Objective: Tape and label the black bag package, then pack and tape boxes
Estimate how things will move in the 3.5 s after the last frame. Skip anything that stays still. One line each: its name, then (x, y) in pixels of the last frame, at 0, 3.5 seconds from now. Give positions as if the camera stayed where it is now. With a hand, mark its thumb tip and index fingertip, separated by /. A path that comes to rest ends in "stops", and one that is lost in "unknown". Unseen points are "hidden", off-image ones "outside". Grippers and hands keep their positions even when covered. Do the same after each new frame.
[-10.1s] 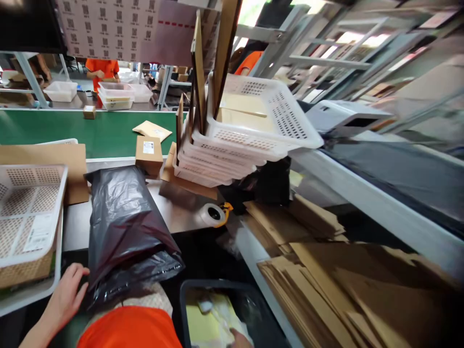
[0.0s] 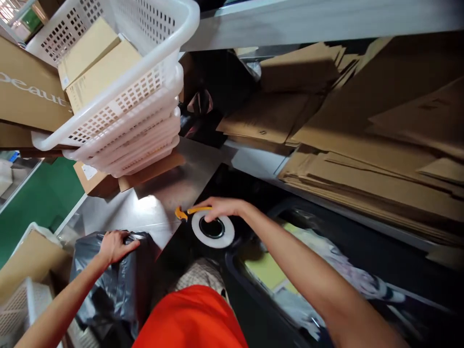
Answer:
yellow tape dispenser with clear tape roll: (208, 224) (172, 212)
right hand: (206, 221)/(192, 211) (173, 211)/(164, 198)

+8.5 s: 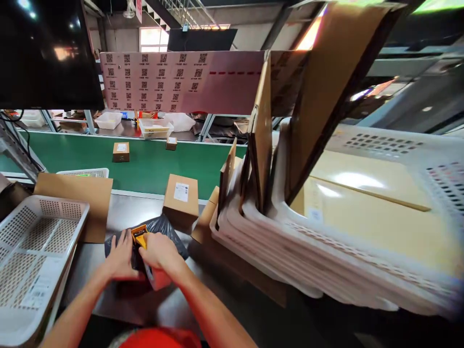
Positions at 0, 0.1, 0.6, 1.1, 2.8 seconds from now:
black plastic bag package: (149, 244) (147, 245) (139, 237) (131, 223) (159, 277)
yellow tape dispenser with clear tape roll: (151, 259) (150, 260) (166, 296) (157, 293) (218, 319)
left hand: (137, 261)/(133, 229) (141, 273)/(131, 234) (139, 259)/(128, 224) (121, 208)/(119, 208) (142, 253)/(138, 253)
right hand: (142, 245)/(146, 242) (142, 246)/(145, 244) (159, 291)/(161, 275) (157, 303)/(158, 283) (230, 317)/(219, 296)

